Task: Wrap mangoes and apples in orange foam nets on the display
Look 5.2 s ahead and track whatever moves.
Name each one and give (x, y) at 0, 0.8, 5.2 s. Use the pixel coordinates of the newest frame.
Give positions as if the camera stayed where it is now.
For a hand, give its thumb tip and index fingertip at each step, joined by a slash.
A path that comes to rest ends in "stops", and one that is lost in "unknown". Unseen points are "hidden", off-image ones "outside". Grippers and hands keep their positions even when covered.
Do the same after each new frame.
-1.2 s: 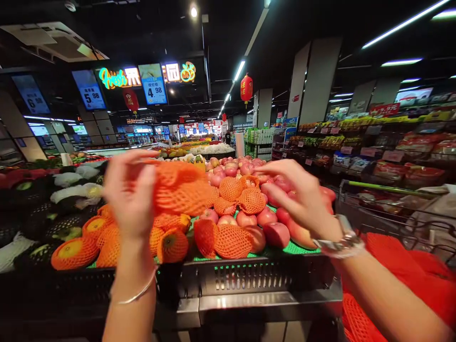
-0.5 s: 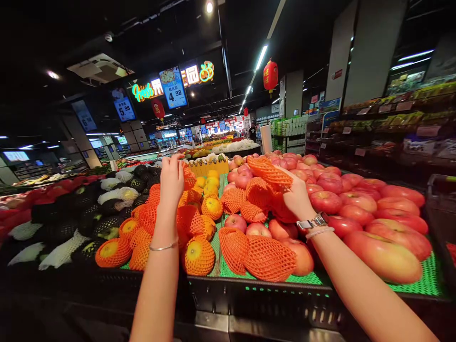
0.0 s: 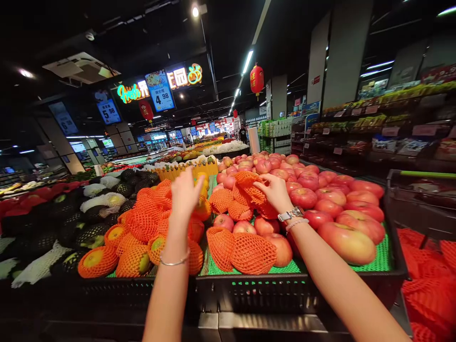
orange foam net: (250, 184) (249, 195) (256, 179)
red-yellow apple: (348, 243) (348, 243) (261, 177)
left hand: (203, 176)/(197, 170) (248, 196)/(238, 201) (225, 177)/(228, 174)
right hand: (253, 181)/(255, 183) (262, 188)/(264, 184) (273, 167)/(259, 166)

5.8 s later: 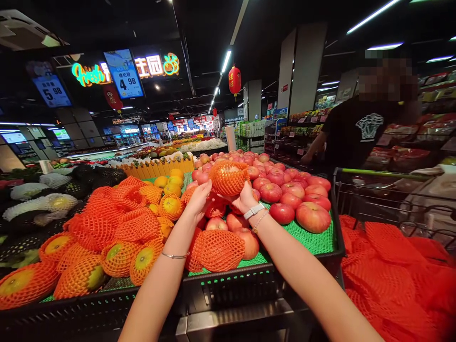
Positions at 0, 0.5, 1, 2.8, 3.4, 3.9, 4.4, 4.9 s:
orange foam net: (229, 180) (231, 181) (230, 181) (273, 183) (300, 231) (305, 234) stops
red-yellow apple: (230, 178) (232, 180) (233, 178) (274, 183) (301, 231) (307, 230) stops
left hand: (216, 178)/(216, 186) (219, 183)/(214, 190) (220, 182)/(216, 177) (231, 196)/(218, 164) (226, 203)/(236, 189) (179, 199)/(174, 193) (176, 190)/(172, 185) (162, 188)/(150, 180)
right hand: (239, 176)/(229, 171) (241, 177)/(230, 177) (237, 174)/(226, 178) (268, 185)/(274, 163) (295, 241)/(290, 211) (215, 219)/(209, 204) (206, 189)/(203, 192) (218, 176)/(217, 178)

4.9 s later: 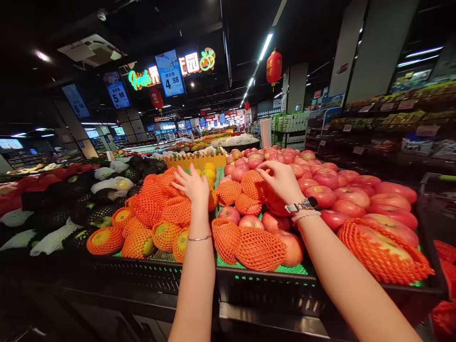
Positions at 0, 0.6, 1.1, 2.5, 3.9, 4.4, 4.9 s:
orange foam net: (170, 183) (190, 153) (250, 179) (223, 163) (252, 186) (246, 175) (250, 184)
red apple: (393, 229) (393, 229) (393, 229) (393, 229) (388, 165) (285, 162) (274, 172)
left hand: (200, 178)/(190, 170) (201, 168)/(203, 158) (236, 167)/(232, 166) (221, 159)/(220, 151) (253, 179)/(252, 178) (255, 184)/(253, 174) (260, 194)/(256, 186)
right hand: (259, 170)/(256, 173) (259, 167)/(255, 169) (271, 170)/(265, 164) (283, 157)/(280, 157) (384, 167)/(385, 149) (304, 153)/(267, 158) (283, 159)/(258, 164)

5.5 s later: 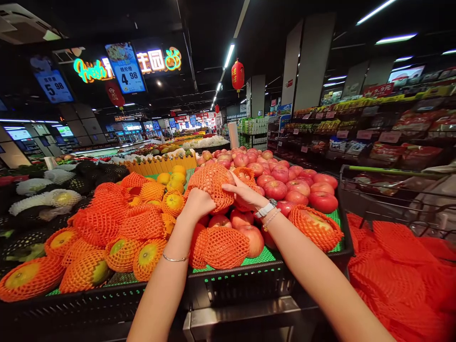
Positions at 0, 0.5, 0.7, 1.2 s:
orange foam net: (212, 186) (221, 181) (227, 173) (221, 180)
red apple: (219, 182) (223, 180) (229, 172) (223, 180)
left hand: (227, 196)/(229, 187) (206, 177)/(202, 188) (206, 175)/(205, 170) (229, 190)/(214, 167)
right hand: (220, 187)/(216, 169) (235, 172)/(222, 172) (241, 164)/(228, 167) (232, 167)/(220, 175)

